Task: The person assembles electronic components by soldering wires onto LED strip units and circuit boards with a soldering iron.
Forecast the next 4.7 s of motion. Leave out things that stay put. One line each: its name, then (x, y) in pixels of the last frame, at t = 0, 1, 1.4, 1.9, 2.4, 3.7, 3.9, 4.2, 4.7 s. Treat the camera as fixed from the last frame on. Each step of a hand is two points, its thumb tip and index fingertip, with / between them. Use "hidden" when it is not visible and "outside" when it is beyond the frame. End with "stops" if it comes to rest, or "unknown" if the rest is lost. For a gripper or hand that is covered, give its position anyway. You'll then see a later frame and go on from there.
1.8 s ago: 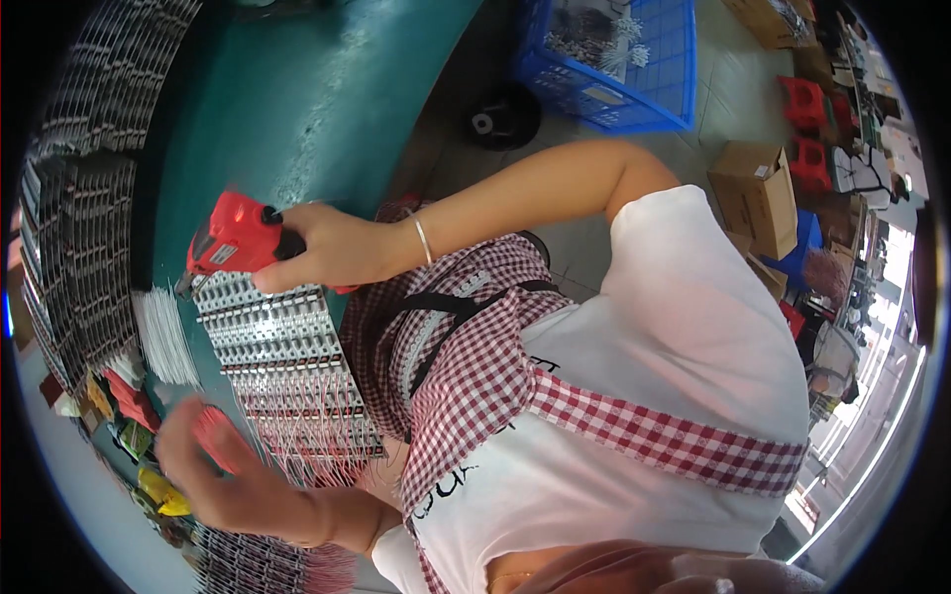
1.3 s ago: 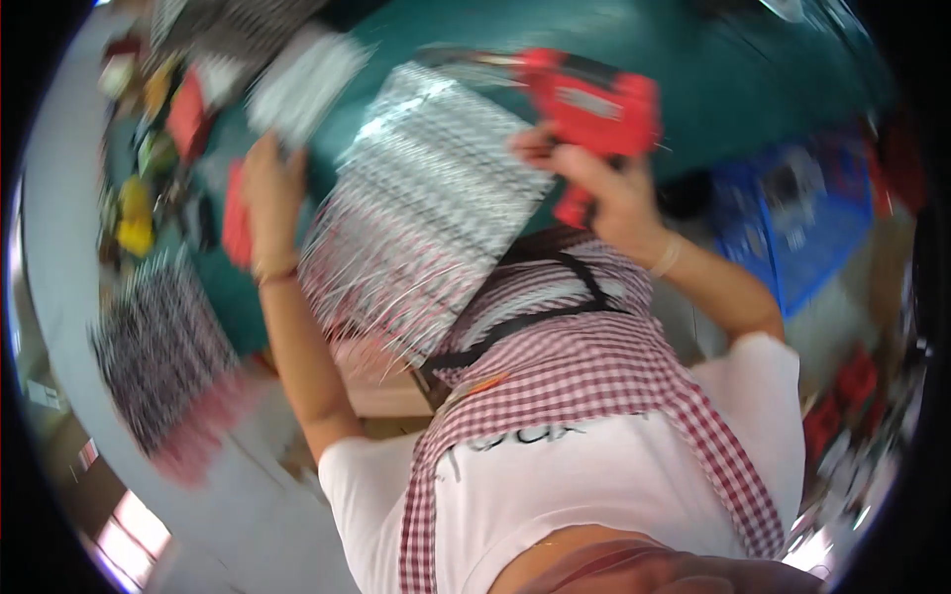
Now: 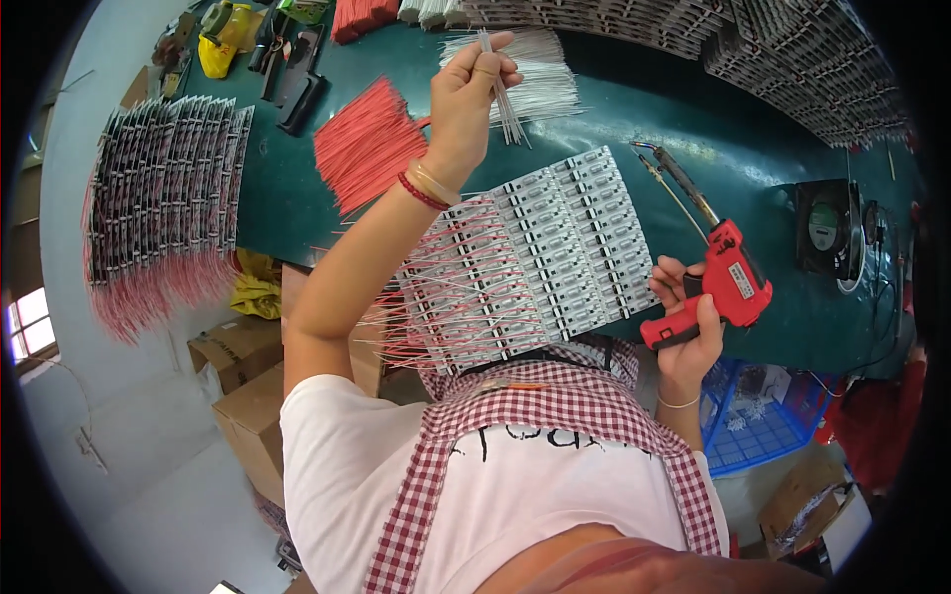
red soldering gun: (728, 279) (732, 286) (733, 290) (742, 301) (727, 284) (674, 286) (669, 287) (680, 289) (680, 297)
bunch of white wires: (499, 89) (490, 61) (507, 104) (517, 133) hidden (460, 186) (460, 186) (458, 188) (457, 194)
left hand: (493, 50)/(508, 41) (491, 49)/(512, 67) (511, 90)/(529, 82) (516, 123)/(525, 122) (543, 93)/(542, 88) (525, 188)/(545, 170) (525, 188)/(546, 170) (526, 189)/(546, 172) (532, 196)/(539, 181)
right hand: (707, 296)/(693, 263) (714, 303)/(696, 271) (714, 308)/(696, 276) (732, 319)/(707, 282) (714, 299)/(690, 272) (640, 302)/(634, 312) (641, 303)/(636, 309) (640, 307)/(644, 284) (640, 314)/(649, 284)

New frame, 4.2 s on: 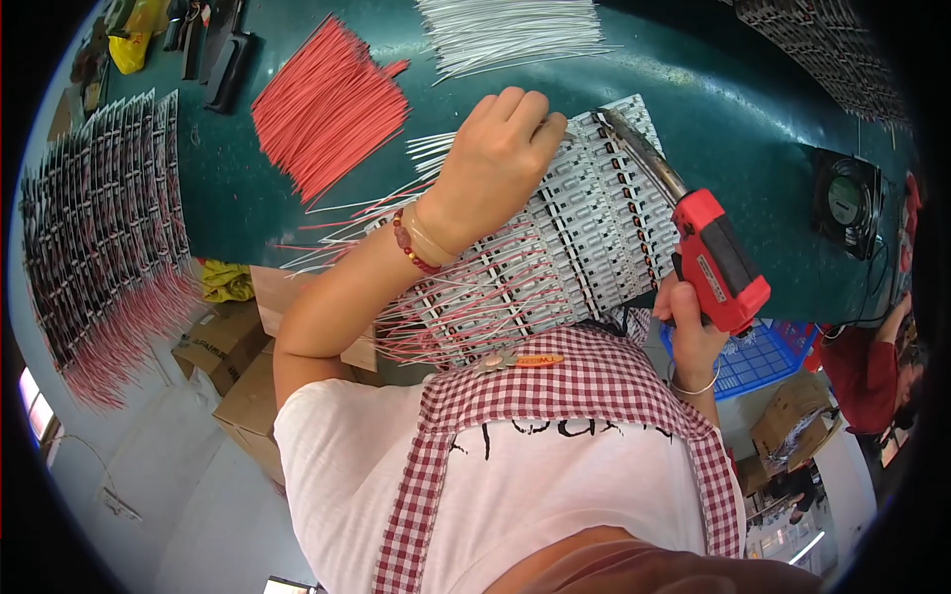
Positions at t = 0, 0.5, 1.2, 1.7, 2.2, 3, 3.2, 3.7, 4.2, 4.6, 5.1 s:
red soldering gun: (716, 261) (716, 269) (720, 274) (711, 284) (712, 287) (698, 297) (707, 300) (699, 297) (712, 304) (703, 309) (706, 311)
bunch of white wires: (446, 148) (448, 159) (452, 165) (459, 165) (460, 170) (470, 182) (470, 183) (470, 183) (467, 185) (473, 203) (473, 206)
left hand: (534, 142)/(559, 122) (546, 154)/(554, 135) (544, 158)/(565, 135) (552, 173)/(560, 155) (553, 174)/(560, 156) (562, 192)/(572, 167) (561, 192)/(570, 167) (562, 190)/(572, 168) (563, 188)/(572, 168) (565, 202)/(589, 176) (565, 202)/(588, 176)
right hand: (675, 281)/(674, 251) (676, 290)/(679, 249) (681, 294)/(683, 254) (671, 304)/(674, 267) (671, 305)/(675, 273) (653, 322)/(653, 304) (667, 320)/(675, 281) (657, 317)/(663, 285) (668, 323)/(679, 283) (660, 331)/(660, 307) (661, 330)/(664, 305)

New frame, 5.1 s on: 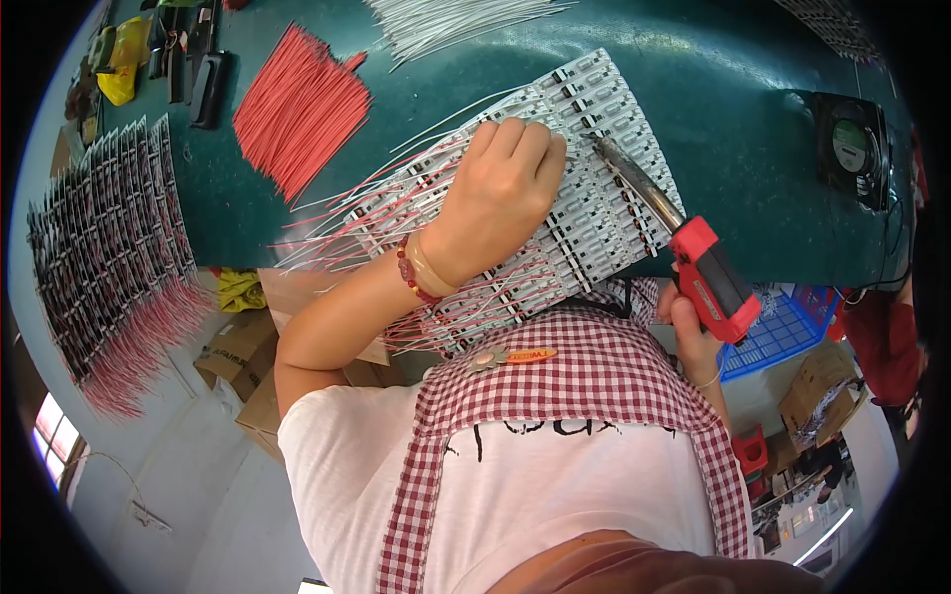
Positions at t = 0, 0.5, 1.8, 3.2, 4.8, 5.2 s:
red soldering gun: (712, 278) (715, 286) (707, 286) (791, 312) (706, 303) (705, 303)
bunch of white wires: (444, 186) (441, 186) (449, 199) (465, 184) (448, 190) (445, 191)
left hand: (540, 171)/(560, 141) (540, 177)/(549, 146) (547, 192)/(557, 161) (554, 186)/(579, 156) (542, 196)/(556, 172) (541, 199)/(558, 174)
right hand: (664, 301)/(667, 275) (670, 309)/(668, 282) (663, 311)/(660, 285) (762, 336)/(763, 273) (662, 327)/(670, 288) (670, 331)/(648, 308)

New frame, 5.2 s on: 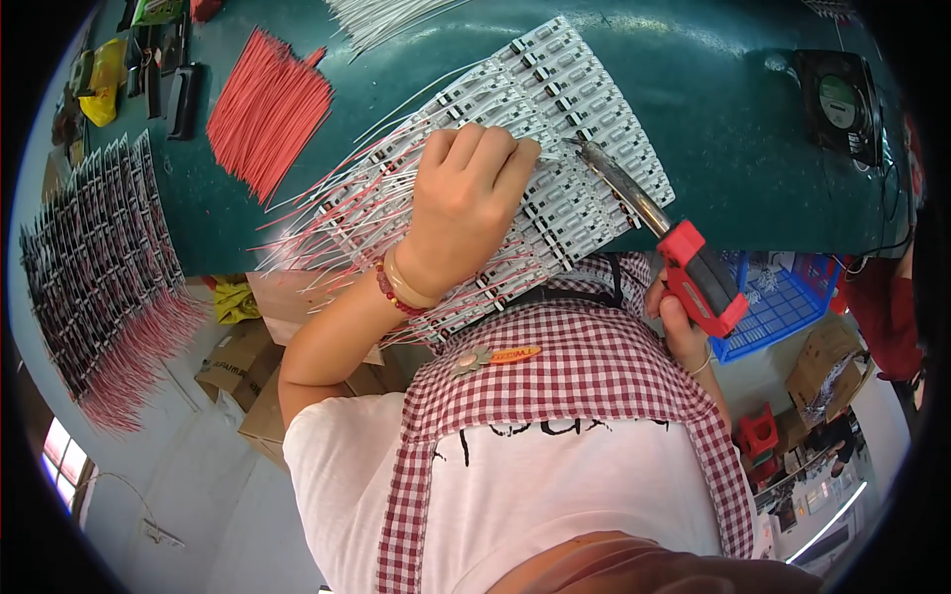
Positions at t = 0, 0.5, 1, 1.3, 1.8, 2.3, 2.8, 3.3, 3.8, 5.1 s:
red soldering gun: (700, 278) (698, 283) (700, 285) (705, 284) (707, 290) (702, 293) (698, 291) (712, 295) (713, 299) (707, 304)
bunch of white wires: (412, 178) (411, 179) (412, 184) (413, 185) (428, 201) (432, 199) (428, 199) (433, 199) (434, 199) (443, 204)
left hand: (513, 178)/(528, 150) (514, 176)/(525, 148) (516, 178)/(525, 149) (516, 176)/(524, 149) (532, 181)/(553, 159) (536, 182)/(553, 160) (533, 184)/(538, 171) (537, 187)/(537, 179) (537, 182)/(556, 167) (544, 190)/(560, 176)
right hand: (664, 310)/(640, 287) (648, 305)/(649, 278) (648, 305)/(647, 281) (655, 310)/(667, 257) (668, 311)/(658, 293) (652, 310)/(656, 286) (652, 312)/(653, 292) (649, 324)/(651, 300) (665, 327)/(659, 303) (662, 326)/(660, 313)

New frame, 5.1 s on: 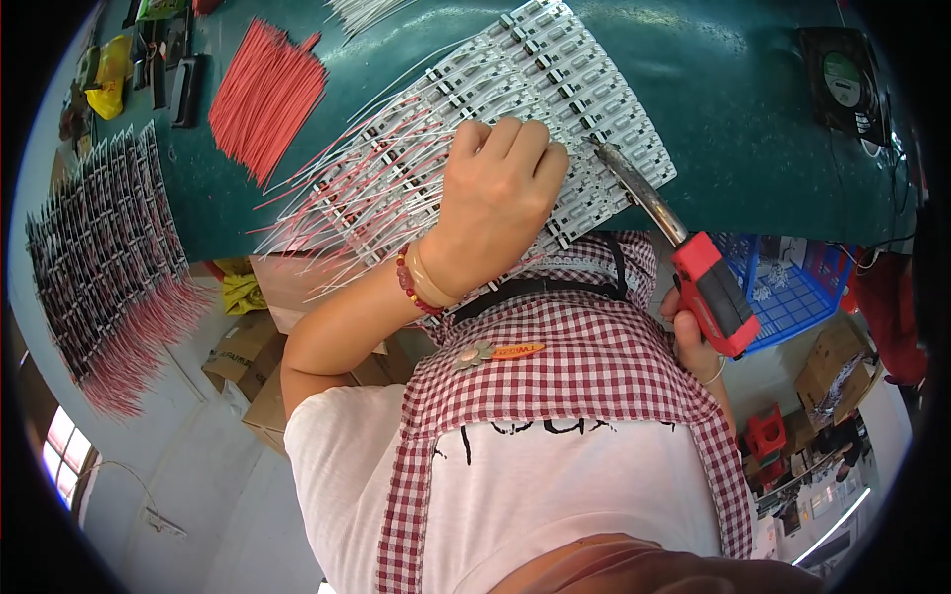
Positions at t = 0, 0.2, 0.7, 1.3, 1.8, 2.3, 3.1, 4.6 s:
red soldering gun: (713, 293) (717, 292) (707, 296) (711, 302) (703, 308) (706, 313) (710, 313) (693, 315)
bunch of white wires: (437, 184) (437, 185) (442, 192) (445, 193) (454, 201) (455, 201) (456, 205) (465, 207)
left hand: (540, 169)/(557, 155) (541, 175)/(541, 164) (541, 181)/(564, 166) (545, 180)/(564, 168) (549, 194)/(573, 178) (553, 190)/(571, 179) (552, 194)/(569, 179) (559, 200)/(581, 189)
right hand: (666, 314)/(665, 301) (671, 314)/(669, 302) (663, 318)/(663, 300) (665, 325)/(664, 310) (665, 328)/(661, 316) (664, 331)/(660, 321) (666, 332)/(662, 319) (655, 331)/(654, 321)

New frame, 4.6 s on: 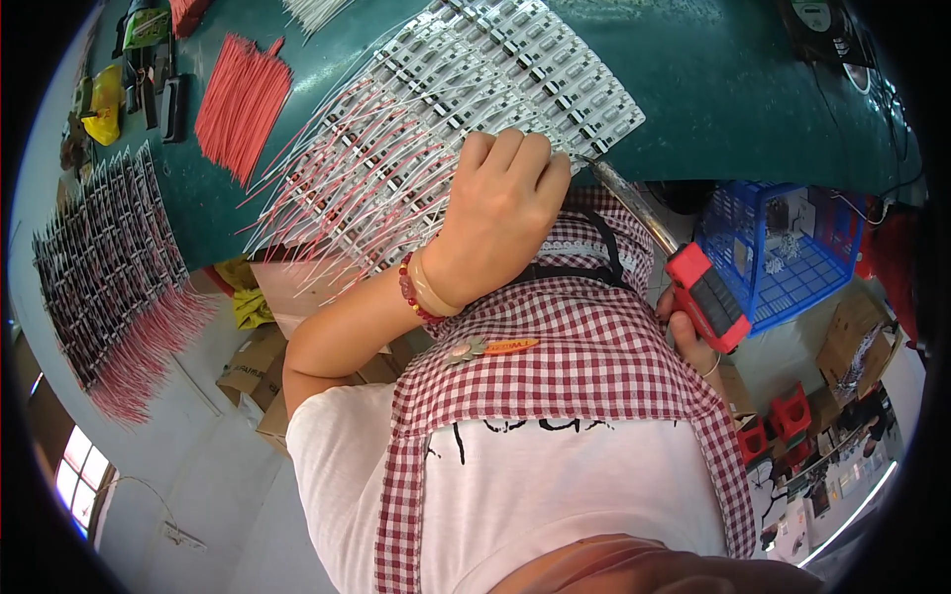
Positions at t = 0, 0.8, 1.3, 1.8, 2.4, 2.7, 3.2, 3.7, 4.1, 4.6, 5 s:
red soldering gun: (704, 296) (719, 297) (773, 229) (758, 151) (749, 105) (747, 107) stops
white LED circuit board panel: (461, 126) (461, 126) (461, 126) (433, 159) (430, 170) (437, 170) stops
bunch of red wires: hidden hidden hidden hidden hidden hidden (179, 113) (246, 100) (266, 89) (246, 107) (277, 66)
left hand: (544, 179)/(566, 164) (543, 177)/(560, 164) (514, 139)/(508, 138) outside (274, 85)/(266, 82) (272, 81)/(265, 72) (168, 95)/(189, 69) (228, 91)/(242, 64) (265, 77)/(261, 73) (254, 83)/(251, 77) (252, 47)/(263, 26)
right hand: (664, 315)/(663, 305) (675, 318)/(671, 303) (765, 260)/(727, 199) (766, 175)/(710, 135) (749, 123)/(696, 96) stops

